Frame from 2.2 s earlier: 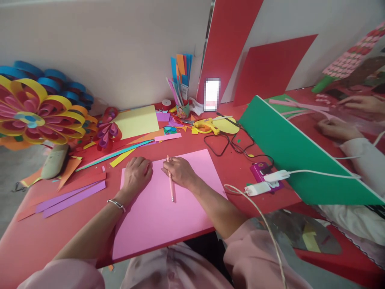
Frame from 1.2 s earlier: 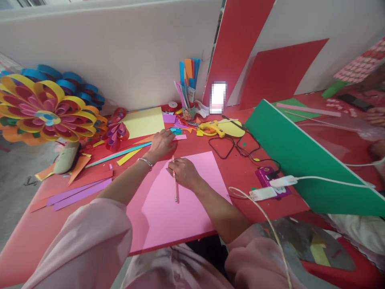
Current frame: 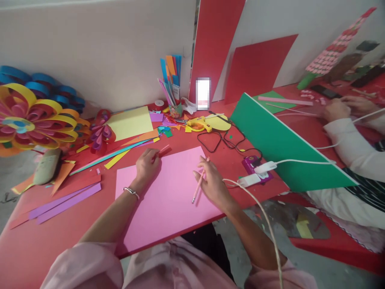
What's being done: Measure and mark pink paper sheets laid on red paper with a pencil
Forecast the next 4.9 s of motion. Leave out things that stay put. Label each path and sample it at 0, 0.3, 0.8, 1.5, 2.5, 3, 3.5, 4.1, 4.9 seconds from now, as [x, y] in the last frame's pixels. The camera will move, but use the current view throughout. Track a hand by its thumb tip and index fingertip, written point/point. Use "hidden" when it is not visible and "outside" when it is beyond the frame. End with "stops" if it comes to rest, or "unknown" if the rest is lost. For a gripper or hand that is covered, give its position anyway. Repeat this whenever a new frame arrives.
pink pencil: [200, 181] [198, 186] [198, 192] [195, 192] [195, 191] [196, 190] [196, 191] [192, 188] [195, 186]
large pink paper sheets: [167, 199] [164, 199] [154, 199] stops
short pink paper strip: [162, 150] [162, 154] [176, 158] [190, 167] [194, 164] [193, 163] [192, 165] [192, 165] [187, 164]
left hand: [156, 156]/[159, 152] [156, 157]/[158, 155] [165, 163]/[172, 159] [179, 169]/[185, 166] [186, 177]/[191, 168] [185, 172]/[189, 168] [185, 177]/[189, 169] stops
right hand: [194, 172]/[195, 168] [192, 178]/[193, 173] [192, 182]/[192, 177] [192, 180]/[190, 180] [192, 181]/[192, 180] [192, 180]/[193, 179] [191, 181]/[192, 181] [191, 178]/[191, 177] [197, 179]/[192, 176]

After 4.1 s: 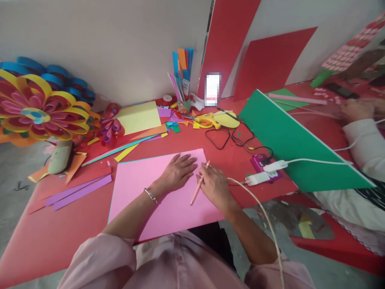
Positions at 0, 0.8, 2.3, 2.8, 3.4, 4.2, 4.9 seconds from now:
left hand: [192, 173]/[198, 167] [193, 173]/[199, 167] [191, 236]/[194, 216] [194, 166]/[198, 159] [194, 168]/[194, 167] [193, 175]/[194, 168] [194, 173]/[195, 165]
right hand: [199, 174]/[199, 173] [205, 175]/[199, 172] [207, 173]/[203, 174] [207, 174]/[201, 173] [205, 172]/[201, 170] [204, 173]/[202, 174] [201, 176]/[200, 174]

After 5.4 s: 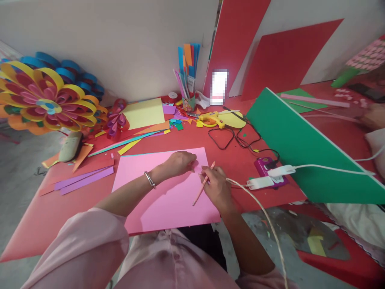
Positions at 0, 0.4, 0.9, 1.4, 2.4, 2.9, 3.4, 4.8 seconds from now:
pink pencil: [203, 184] [205, 182] [204, 185] [179, 176] [174, 169] [175, 169] [175, 169] [197, 191]
short pink paper strip: [198, 166] [187, 142] [175, 138] stops
left hand: [195, 167]/[191, 166] [178, 140]/[181, 140] [172, 156]/[173, 152] [162, 164]/[163, 162] [138, 135]/[136, 137] [140, 132]/[138, 134] unknown
right hand: [202, 173]/[200, 173] [202, 172]/[202, 171] [198, 173]/[199, 169] [172, 166]/[174, 164] [170, 160]/[172, 159] [170, 160]/[172, 159] [170, 160]/[172, 159] [193, 177]/[193, 176]

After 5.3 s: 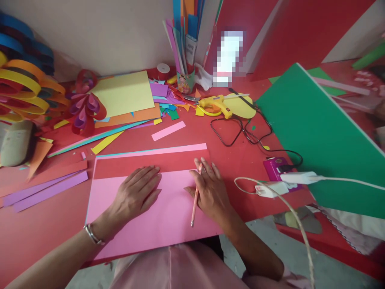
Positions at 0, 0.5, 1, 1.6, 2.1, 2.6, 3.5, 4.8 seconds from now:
pink pencil: [196, 196] [197, 197] [200, 198] [183, 244] [176, 246] [215, 215] [212, 212] [164, 253]
left hand: [157, 188]/[162, 178] [155, 184]/[158, 175] [124, 184]/[121, 151] [126, 180]/[122, 154] [124, 178]/[121, 154] [52, 200]/[60, 176] [57, 191]/[85, 188] [144, 153]/[143, 155]
right hand: [185, 186]/[190, 174] [189, 185]/[191, 175] [190, 186]/[190, 175] [167, 251]/[167, 223] [159, 254]/[157, 230] [199, 194]/[202, 185] [197, 193]/[200, 184] [149, 254]/[149, 238]

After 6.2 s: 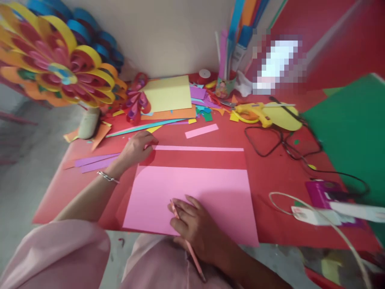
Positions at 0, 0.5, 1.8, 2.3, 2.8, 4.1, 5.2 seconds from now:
pink pencil: [188, 242] [186, 244] [192, 235] [222, 201] [225, 193] stops
wide red paper strip: [194, 159] [187, 161] [192, 161] [191, 159] [189, 158] [189, 156] [187, 154]
left hand: [150, 147]/[157, 145] [138, 150]/[146, 149] [188, 175]/[197, 169] [188, 175]/[200, 167] [187, 175]/[201, 166] [186, 178]/[193, 171] [187, 177]/[194, 165]
right hand: [172, 241]/[170, 225] [171, 234]/[169, 226] [176, 237]/[180, 216] [211, 193]/[215, 186] [219, 179]/[220, 181] stops

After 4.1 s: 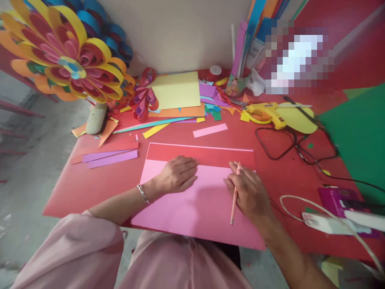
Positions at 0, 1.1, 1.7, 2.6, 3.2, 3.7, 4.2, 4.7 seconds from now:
pink pencil: [235, 194] [234, 195] [234, 193] [234, 193] [234, 194] [237, 194] [241, 192] [269, 177]
left hand: [195, 178]/[203, 171] [196, 177]/[203, 165] [196, 176]/[203, 166] [195, 175]/[203, 165] [195, 175]/[204, 165] [197, 177]/[202, 167] [116, 139]/[130, 140] [112, 133]/[140, 136]
right hand: [227, 180]/[228, 180] [227, 180]/[228, 183] [228, 179]/[228, 180] [227, 180]/[228, 181] [227, 180]/[229, 182] [228, 180]/[229, 179] [228, 181]/[232, 177] [256, 166]/[265, 154]

